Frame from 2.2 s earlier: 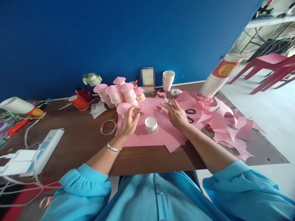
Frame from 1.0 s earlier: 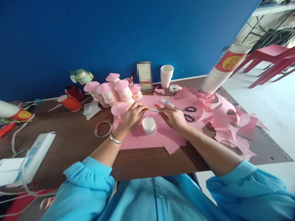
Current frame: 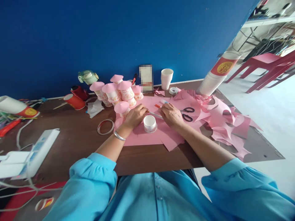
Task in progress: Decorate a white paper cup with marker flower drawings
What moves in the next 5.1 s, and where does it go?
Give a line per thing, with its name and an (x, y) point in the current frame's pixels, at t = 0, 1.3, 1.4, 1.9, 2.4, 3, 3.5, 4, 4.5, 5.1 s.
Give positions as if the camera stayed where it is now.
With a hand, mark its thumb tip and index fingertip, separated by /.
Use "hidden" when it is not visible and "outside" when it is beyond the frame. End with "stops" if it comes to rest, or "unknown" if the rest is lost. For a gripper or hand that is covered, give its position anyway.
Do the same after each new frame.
white paper cup with flower drawings: (150, 123) (150, 123) (150, 123) (150, 123) (150, 123) (150, 123) (149, 122) (141, 116) stops
white marker with red-orange end: (159, 107) (164, 110) (160, 110) (157, 112) (157, 109) (163, 108) (166, 105) (158, 119) (158, 130) (158, 134)
left hand: (147, 112)/(148, 112) (145, 111)/(144, 111) (143, 114)/(142, 115) (148, 112)/(148, 112) (148, 112)/(150, 110) (140, 120)/(150, 110) (149, 125)/(151, 114) (139, 112)/(145, 110) (140, 113)/(145, 109) (143, 113)/(144, 110)
right hand: (159, 110)/(159, 113) (162, 108)/(163, 105) (159, 114)/(161, 110) (161, 113)/(161, 114) (160, 109)/(158, 108) (161, 109)/(159, 105) (163, 108)/(162, 98) (152, 129)/(150, 118) (153, 137)/(148, 130) (152, 133)/(148, 130)

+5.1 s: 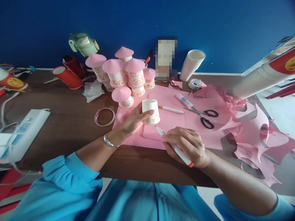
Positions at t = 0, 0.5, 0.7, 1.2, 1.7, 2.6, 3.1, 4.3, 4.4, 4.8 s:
white marker with red-orange end: (175, 147) (170, 145) (169, 145) (168, 144) (171, 144) (173, 144) stops

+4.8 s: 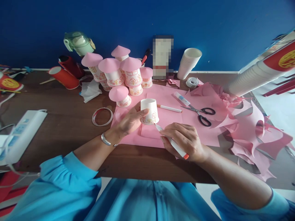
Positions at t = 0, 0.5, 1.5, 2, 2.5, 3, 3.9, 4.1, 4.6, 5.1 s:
left hand: (149, 109)/(155, 101) (150, 108)/(154, 103) (152, 110)/(156, 101) (152, 110)/(155, 101) (150, 111)/(155, 106) (148, 106)/(155, 102) (147, 107)/(155, 103) (148, 108)/(156, 103) (147, 107)/(156, 107) (151, 114)/(153, 110)

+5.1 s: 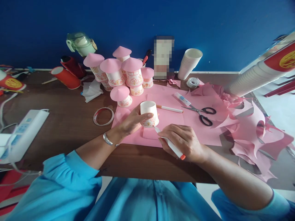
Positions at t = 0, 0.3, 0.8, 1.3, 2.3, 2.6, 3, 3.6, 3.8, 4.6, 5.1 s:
left hand: (152, 114)/(154, 110) (151, 110)/(156, 106) (150, 107)/(157, 107) (151, 109)/(158, 107) (150, 109)/(157, 106) (147, 106)/(156, 105) (146, 105)/(153, 102) (149, 108)/(156, 104) (150, 108)/(157, 105) stops

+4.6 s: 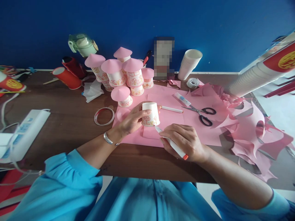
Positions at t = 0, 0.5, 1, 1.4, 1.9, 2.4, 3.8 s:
left hand: (151, 111)/(157, 108) (150, 110)/(157, 107) (148, 108)/(153, 102) (152, 109)/(155, 105) (154, 112)/(157, 102) (154, 113)/(158, 104) (152, 113)/(156, 100)

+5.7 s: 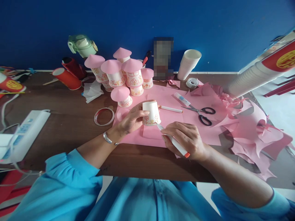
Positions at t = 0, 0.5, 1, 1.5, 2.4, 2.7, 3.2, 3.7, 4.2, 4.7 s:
white marker with red-orange end: (173, 141) (171, 142) (173, 141) (174, 142) (173, 141) (173, 141) (174, 140) (177, 138) (173, 121) (173, 121)
right hand: (166, 133)/(162, 136) (165, 134)/(161, 137) (165, 133)/(163, 136) (166, 133)/(163, 137) (165, 134)/(162, 136) (166, 133)/(163, 136) (167, 133)/(163, 136) (169, 132)/(165, 130) (165, 122)/(165, 119) (167, 122)/(164, 120)

